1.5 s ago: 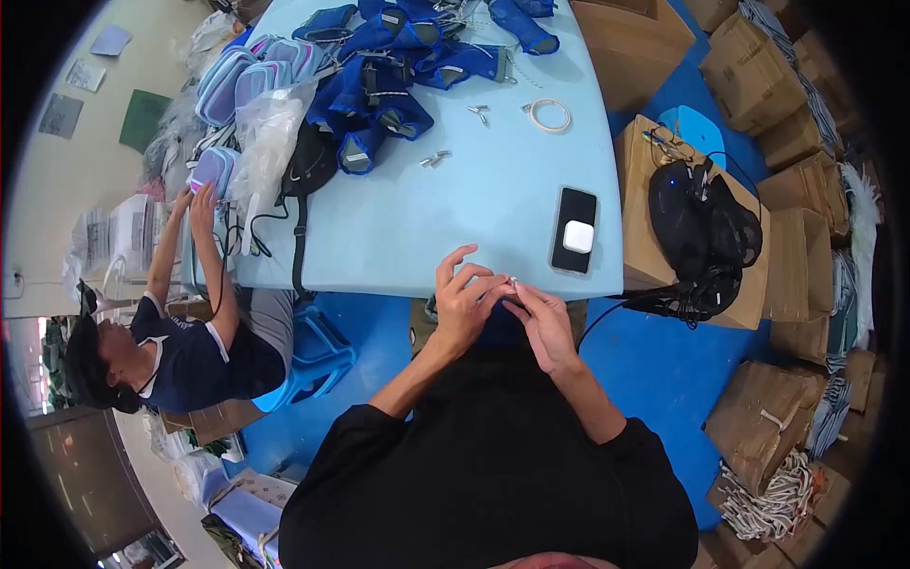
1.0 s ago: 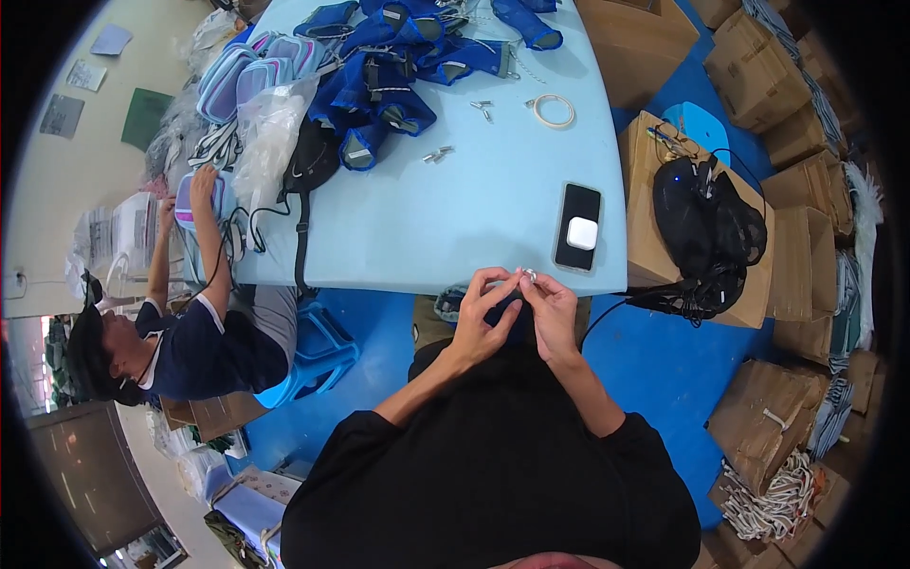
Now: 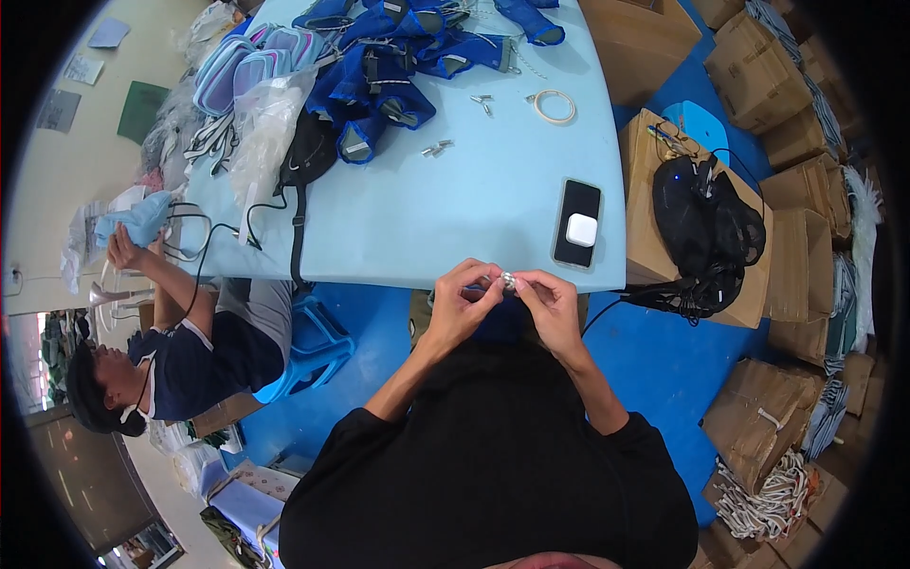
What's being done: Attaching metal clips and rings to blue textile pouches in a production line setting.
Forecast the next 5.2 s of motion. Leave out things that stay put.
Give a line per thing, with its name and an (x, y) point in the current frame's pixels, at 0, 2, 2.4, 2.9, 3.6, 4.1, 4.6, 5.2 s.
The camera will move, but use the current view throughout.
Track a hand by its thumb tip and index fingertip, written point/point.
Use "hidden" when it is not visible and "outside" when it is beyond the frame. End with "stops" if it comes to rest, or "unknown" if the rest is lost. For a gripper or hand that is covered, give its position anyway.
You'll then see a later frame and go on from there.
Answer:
blue mesh drawstring pouch: (500, 321) (493, 340) (470, 325) (512, 326) (520, 331) (519, 329) (520, 325) (501, 248)
left hand: (502, 282)/(502, 273) (485, 318)/(484, 319) (453, 338)/(462, 339) (493, 311)/(492, 318) (510, 317)/(508, 324) (508, 317)/(507, 325) (502, 318)/(500, 325) (501, 139)/(499, 152)
right hand: (517, 283)/(508, 277) (513, 310)/(510, 316) (507, 347)/(512, 348) (643, 468)/(690, 449) unknown

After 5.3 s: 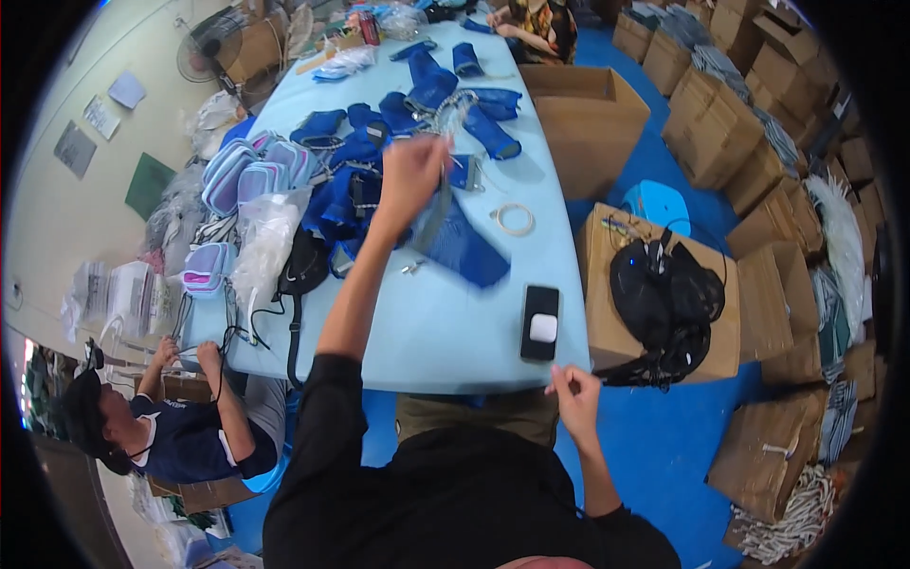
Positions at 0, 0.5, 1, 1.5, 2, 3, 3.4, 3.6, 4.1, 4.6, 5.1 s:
blue mesh drawstring pouch: (459, 242) (443, 126) stops
blue mesh drawstring pouch: (462, 169) (462, 169) (462, 169) (462, 169) (462, 169) (415, 340) (414, 397) (417, 394) (437, 395) (462, 419) (464, 419)
left hand: (437, 145)/(437, 158) (443, 271)/(444, 257) (418, 324)/(425, 318) (414, 318)/(422, 310) (420, 203)/(427, 189) (382, 307)/(383, 319) (402, 355)/(407, 373) (402, 361)/(405, 362) (436, 378)/(436, 361) (470, 397)/(472, 379) (458, 379)/(458, 374)
right hand: (549, 368)/(557, 392) (539, 370)/(540, 379) unknown

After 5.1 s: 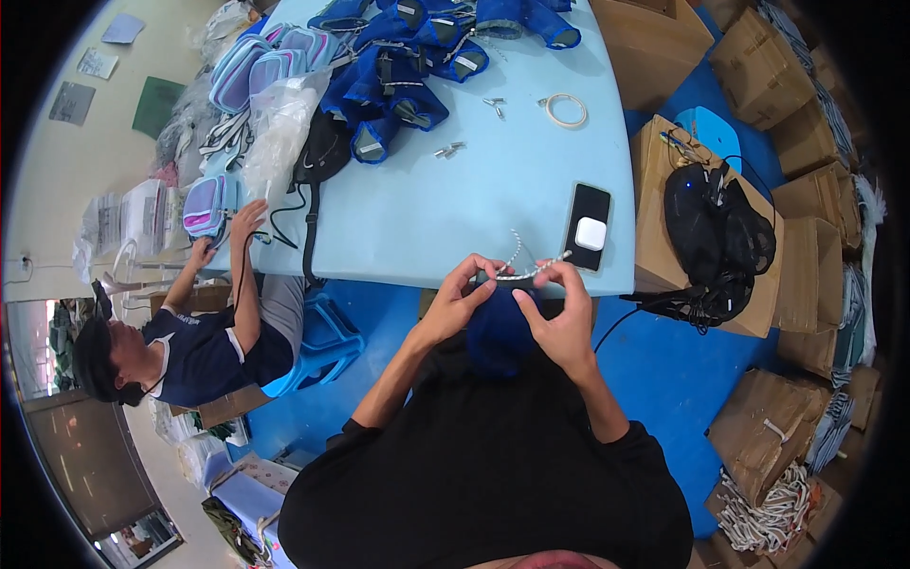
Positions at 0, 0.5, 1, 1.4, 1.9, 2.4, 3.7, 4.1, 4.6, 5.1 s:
blue mesh drawstring pouch: (500, 330) (505, 333) (510, 318) (507, 312) (482, 312) (481, 315) (478, 309) (486, 328) (486, 326) (494, 304)
left hand: (498, 282)/(498, 276) (489, 272)/(490, 259) (441, 235)/(450, 232) (426, 230)/(434, 229) (404, 223)/(415, 223) (385, 224)/(395, 220) (487, 252)/(495, 248) (500, 258)/(511, 252) (511, 262)/(527, 275) (493, 246)/(508, 262)
right hand: (518, 292)/(541, 268) (499, 303)/(506, 294) (516, 302)/(522, 291) (522, 305)/(535, 296) (511, 321)/(526, 318) (513, 327)/(526, 322) (490, 296)/(479, 299) (497, 290)/(488, 299) (503, 290)/(499, 307) (517, 283)/(502, 271)

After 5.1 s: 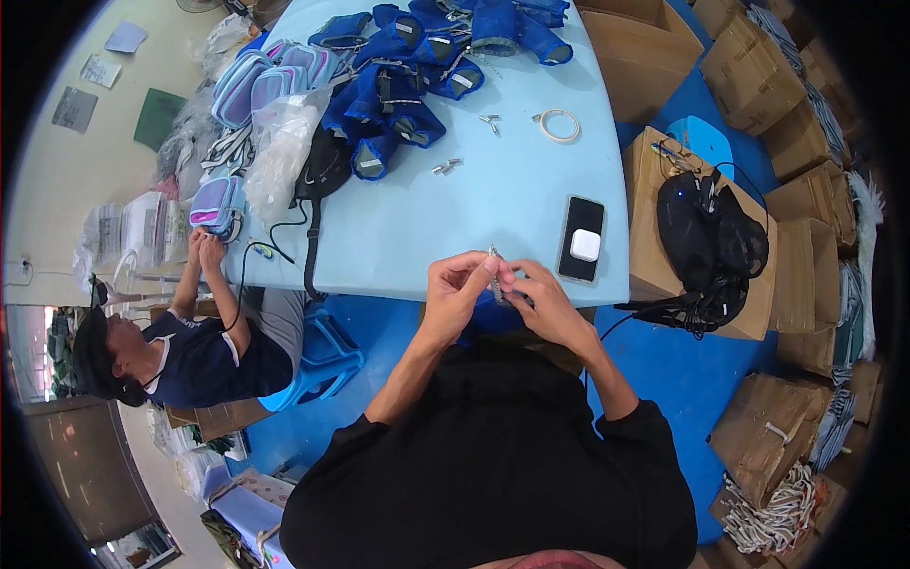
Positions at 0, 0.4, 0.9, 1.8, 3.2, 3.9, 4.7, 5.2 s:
blue mesh drawstring pouch: (492, 314) (471, 338) (466, 351) (469, 334) (494, 330) (507, 332) (493, 324) (494, 332)
small silver cord lock: (446, 168) (446, 168) (446, 168) (446, 168) (446, 168) (476, 177) (493, 274) (494, 254)
left hand: (490, 258)/(505, 273) (439, 243)/(457, 249) (400, 236)/(419, 236) (429, 230)/(448, 229) (476, 200)/(481, 195) (481, 171)/(482, 167) (486, 276)/(496, 263) (495, 291)/(502, 269)
right hand: (514, 294)/(500, 282) (501, 313)/(493, 307) (496, 338)/(495, 333) (509, 343)/(511, 328) (527, 283)/(513, 284) (538, 300)/(531, 293) (511, 290)/(504, 298) (515, 290)/(510, 301)

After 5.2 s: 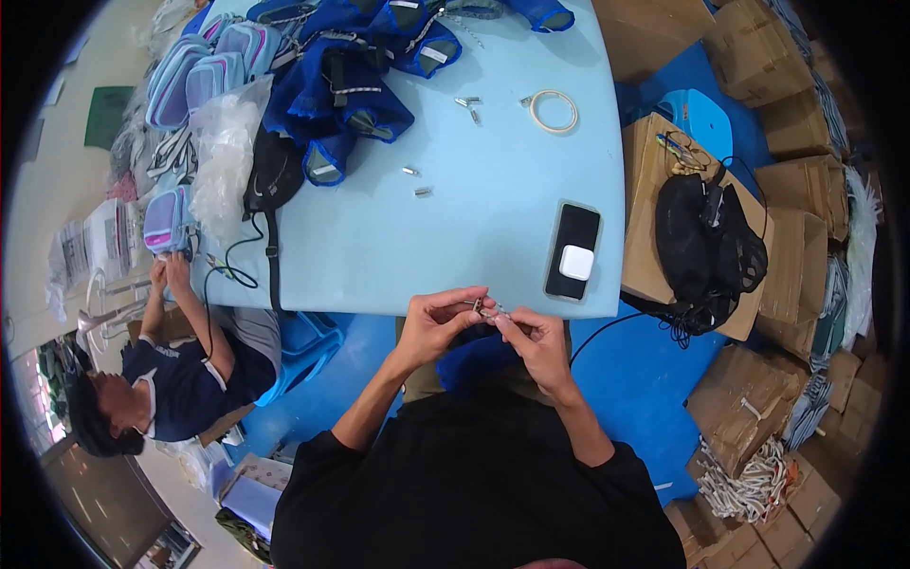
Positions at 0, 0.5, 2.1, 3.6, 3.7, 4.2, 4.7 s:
blue mesh drawstring pouch: (476, 363) (500, 393) (500, 368) (488, 364) (486, 362) (479, 353) (478, 343)
small silver cord lock: (478, 304) (513, 383) (492, 387) (496, 383) (497, 376) (501, 377) (495, 371)
left hand: (477, 315)/(484, 288) (502, 364)/(509, 339) (473, 359)/(495, 352) (487, 368)/(494, 349) (484, 362)/(486, 343) (490, 356)/(490, 348) (492, 357)/(491, 348)
right hand: (499, 318)/(494, 328) (524, 360)/(513, 363) (501, 374)/(503, 367) (500, 359)/(495, 357) (502, 358)/(497, 355) (495, 360)/(494, 346) (495, 353)/(489, 338)

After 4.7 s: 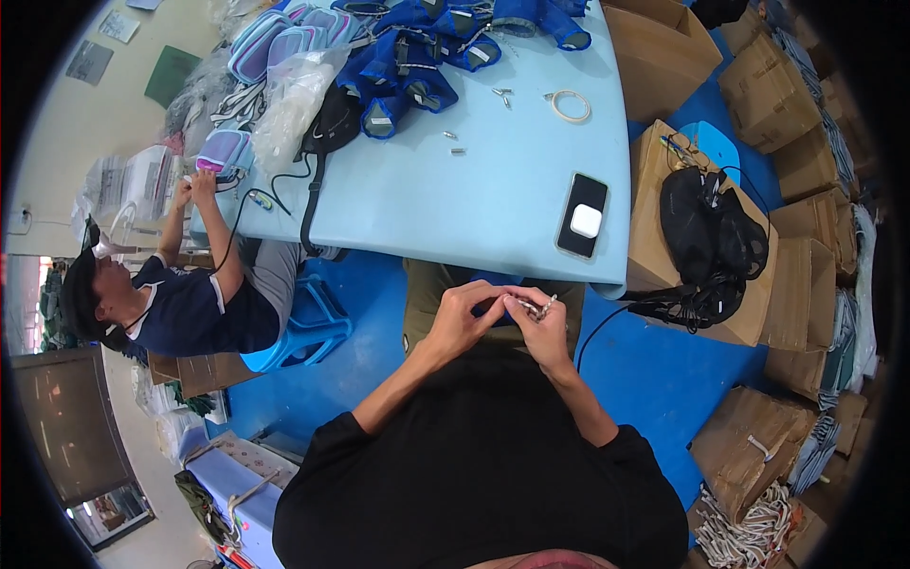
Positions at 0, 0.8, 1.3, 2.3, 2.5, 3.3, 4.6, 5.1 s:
blue mesh drawstring pouch: (492, 289) (487, 289) (501, 298) (494, 292) (495, 292) (484, 299) (512, 312) (530, 320)
small silver cord lock: (508, 296) (505, 298) (501, 297) (499, 296) (497, 296) (484, 299) (518, 295) (542, 302)
left hand: (505, 302)/(505, 293) (501, 300)/(502, 295) (494, 295)/(492, 296) (494, 298)/(493, 297) (487, 292)/(490, 293) (450, 276)/(454, 281) (505, 275)/(501, 280) (536, 283)/(533, 284)
right hand: (507, 299)/(503, 288) (503, 303)/(503, 289) (501, 301)/(499, 294) (499, 298)/(494, 292) (496, 300)/(491, 295) (485, 304)/(485, 293) (519, 303)/(527, 284) (536, 316)/(544, 301)

